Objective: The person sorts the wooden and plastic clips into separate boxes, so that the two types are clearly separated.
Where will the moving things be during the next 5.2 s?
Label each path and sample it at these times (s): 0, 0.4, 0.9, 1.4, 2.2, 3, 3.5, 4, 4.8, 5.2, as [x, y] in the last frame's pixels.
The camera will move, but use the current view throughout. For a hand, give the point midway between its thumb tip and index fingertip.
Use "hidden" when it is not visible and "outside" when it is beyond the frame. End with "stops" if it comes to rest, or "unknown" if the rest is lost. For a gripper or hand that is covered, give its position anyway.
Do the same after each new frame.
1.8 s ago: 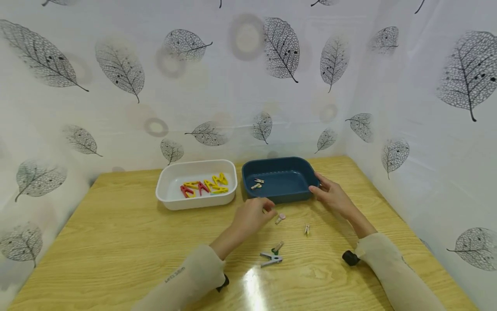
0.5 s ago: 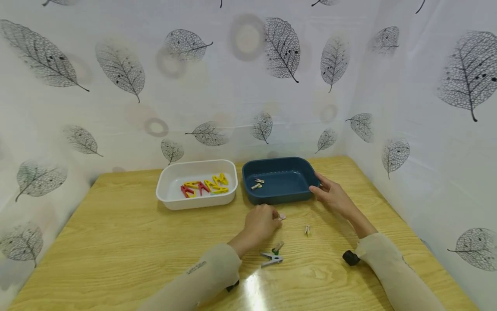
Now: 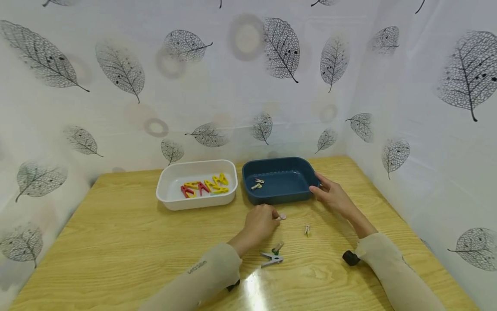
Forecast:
wooden clip with pink decoration: [281, 218] [282, 220] [284, 220] [285, 210] [273, 175] [271, 169] [271, 167] [271, 183] stops
left hand: [279, 220] [278, 221] [278, 221] [281, 212] [270, 177] [268, 172] [268, 169] [263, 168] [272, 195] [272, 216]

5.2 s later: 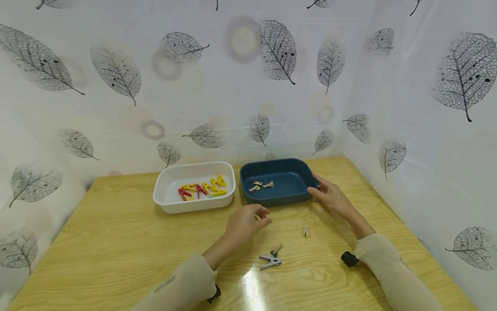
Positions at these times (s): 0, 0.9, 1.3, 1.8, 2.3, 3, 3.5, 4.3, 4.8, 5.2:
wooden clip with dark green decoration: [276, 250] [276, 250] [278, 248] [277, 246] [276, 247] [275, 223] [280, 194] [281, 177] [283, 173] [280, 191]
left hand: [270, 218] [276, 245] [277, 248] [276, 249] [274, 248] [274, 224] [279, 197] [280, 178] [281, 173] [281, 172]

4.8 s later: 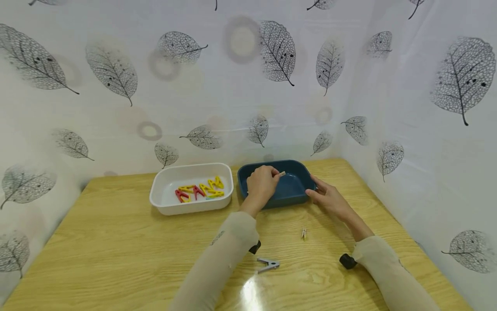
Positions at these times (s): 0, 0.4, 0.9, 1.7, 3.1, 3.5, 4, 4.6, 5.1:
wooden clip with dark green decoration: [281, 175] [278, 193] stops
wooden clip with yellow-green decoration: [304, 233] [304, 233] [304, 233] [304, 233] [303, 232] [302, 231] [302, 233] [296, 219] [288, 205]
left hand: [280, 174] [280, 174] [288, 184] [297, 206] [305, 241] [301, 236] [298, 235] [292, 222] [284, 207]

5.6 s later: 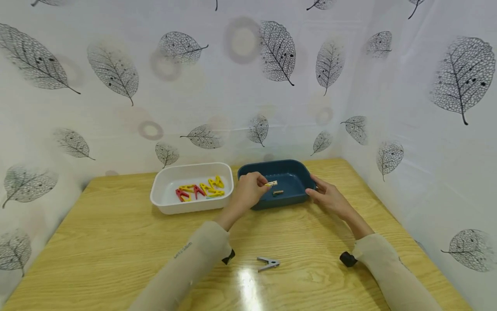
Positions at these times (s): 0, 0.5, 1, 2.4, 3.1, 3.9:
wooden clip with yellow-green decoration: [272, 184] [265, 180] [266, 180] [262, 194] stops
left hand: [268, 187] [261, 183] [262, 182] [243, 179] [209, 183] [164, 184]

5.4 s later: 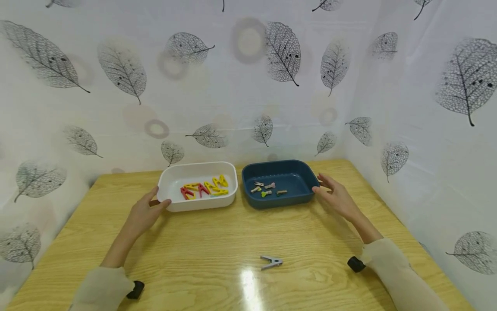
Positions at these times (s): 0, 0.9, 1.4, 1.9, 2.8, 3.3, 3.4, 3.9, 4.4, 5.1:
gray plastic clip: [273, 262] [273, 262] [273, 262] [273, 262] [272, 260] [267, 253] [266, 251] [259, 232] [241, 200] [222, 176]
right hand: [317, 180] [304, 200] [285, 233] [277, 252] [271, 264] [266, 256] [266, 255] [259, 236] [241, 204] [224, 178]

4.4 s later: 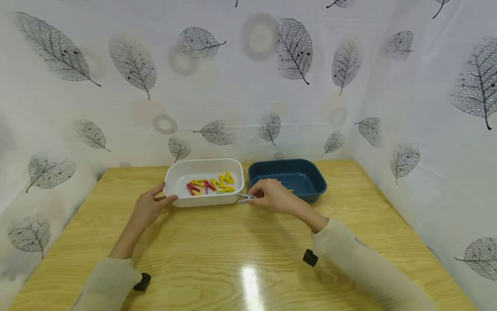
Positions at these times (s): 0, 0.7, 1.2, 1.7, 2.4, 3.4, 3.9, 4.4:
gray plastic clip: [248, 198] [230, 173] [222, 167] [217, 165] [211, 176] stops
right hand: [248, 202] [231, 175] [224, 170] [218, 168] [216, 161] [229, 165] [238, 173] [257, 182]

